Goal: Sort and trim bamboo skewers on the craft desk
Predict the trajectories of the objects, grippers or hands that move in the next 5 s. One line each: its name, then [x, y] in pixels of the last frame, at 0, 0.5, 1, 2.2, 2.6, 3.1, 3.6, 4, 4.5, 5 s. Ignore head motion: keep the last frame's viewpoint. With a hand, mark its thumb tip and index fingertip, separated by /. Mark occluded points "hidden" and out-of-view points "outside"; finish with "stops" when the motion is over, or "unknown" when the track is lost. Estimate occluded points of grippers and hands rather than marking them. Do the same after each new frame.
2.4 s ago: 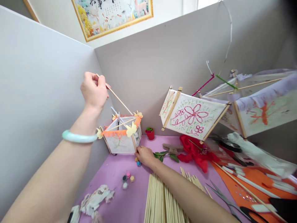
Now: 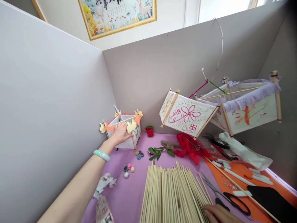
large bundle of bamboo sticks: [174, 195] [174, 195] [174, 195] [174, 195] outside outside [168, 215] [165, 217] [169, 222] outside
small bunch of bamboo sticks: hidden hidden hidden hidden hidden [220, 217] [205, 199] [208, 208] [229, 182] [185, 203]
left hand: [133, 135]/[130, 126] [116, 124]/[118, 121] [113, 140]/[114, 142] [126, 142]/[125, 138] [161, 205]/[154, 187] outside outside outside outside [195, 200]/[192, 190]

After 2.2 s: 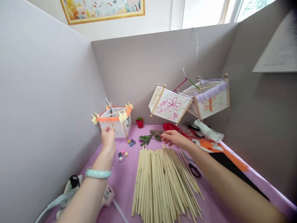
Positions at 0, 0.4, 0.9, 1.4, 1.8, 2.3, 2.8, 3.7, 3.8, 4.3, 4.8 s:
large bundle of bamboo sticks: [162, 183] [161, 184] [159, 182] [155, 181] [154, 182] [157, 183] [165, 186] stops
small bunch of bamboo sticks: hidden hidden [191, 174] [183, 166] [184, 171] [197, 150] [169, 166] [163, 166] [161, 165] [164, 166] [160, 163]
thin bamboo skewer: [204, 155] [204, 155] [204, 155] [204, 155] [204, 155] [204, 155] [204, 155] [197, 150] [194, 154] [172, 166] [160, 156]
left hand: [121, 130]/[119, 127] [152, 174]/[145, 164] [194, 190]/[198, 185] [185, 187]/[186, 183] [183, 185]/[185, 184] [182, 185]/[185, 185] [175, 161]/[174, 157] [164, 155]/[166, 156] [164, 156]/[167, 155] [166, 156]/[169, 154] [159, 152]/[160, 147]
right hand: [161, 136]/[161, 139] [188, 182]/[184, 179] [195, 174]/[193, 171] [183, 171]/[188, 168] [182, 171]/[182, 170] [190, 159]/[189, 159] [176, 177]/[170, 171] [206, 156]/[207, 161] [203, 161]/[205, 168] [176, 164]/[178, 177] [175, 167]/[169, 174]

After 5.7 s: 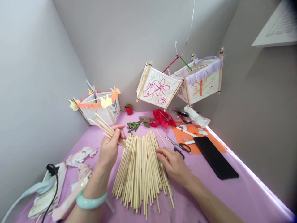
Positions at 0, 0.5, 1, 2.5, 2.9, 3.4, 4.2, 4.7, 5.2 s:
large bundle of bamboo sticks: [141, 170] [141, 170] [134, 170] [143, 171] [140, 170] [143, 173] [147, 180] [146, 172] [146, 172]
small bunch of bamboo sticks: [110, 131] [88, 136] hidden [117, 147] [116, 147] [117, 145] [143, 157] [131, 161] [138, 158]
left hand: [122, 131]/[125, 128] [102, 134]/[106, 133] unknown
right hand: [158, 155]/[155, 154] [159, 156]/[156, 157] [129, 188]/[125, 171] [125, 199]/[123, 166] [134, 197]/[130, 165] [162, 177]/[157, 160] [160, 163]/[158, 163] [149, 168]/[151, 170] [148, 152]/[149, 158]

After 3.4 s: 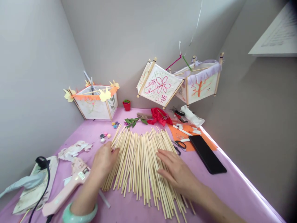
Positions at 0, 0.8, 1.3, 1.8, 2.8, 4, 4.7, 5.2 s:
large bundle of bamboo sticks: [144, 166] [148, 172] [148, 164] stops
small bunch of bamboo sticks: [115, 139] [142, 152] [130, 156] [138, 152] [145, 160] [162, 151] [144, 154] [153, 150]
left hand: [120, 149]/[117, 151] [139, 159]/[138, 164] [139, 150]/[135, 153] [142, 151]/[139, 153] [148, 158]/[151, 163] [145, 152]/[147, 161] unknown
right hand: [159, 171]/[155, 155] [158, 158]/[156, 158] [146, 163]/[148, 165] [147, 146]/[148, 152] [151, 143]/[148, 149] [158, 138]/[159, 148] [142, 158]/[135, 152] [148, 152]/[143, 150]

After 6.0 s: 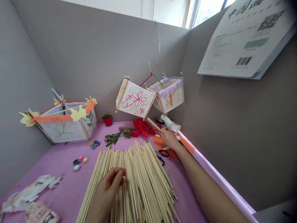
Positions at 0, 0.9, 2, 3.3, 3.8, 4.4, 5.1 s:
large bundle of bamboo sticks: [132, 186] [129, 192] [136, 189] outside hidden [104, 160] [97, 158]
small bunch of bamboo sticks: [160, 130] [165, 140] stops
left hand: [124, 170]/[125, 174] [99, 168]/[97, 165] [116, 173]/[108, 172] [140, 181]/[141, 182] [115, 143]/[114, 136] [113, 159]/[113, 153] [113, 157]/[111, 153]
right hand: [159, 132]/[159, 134] [161, 163]/[161, 165] [156, 172]/[154, 167] [135, 191]/[130, 188] [114, 145]/[112, 140] [115, 162]/[114, 154] [113, 156]/[113, 148]

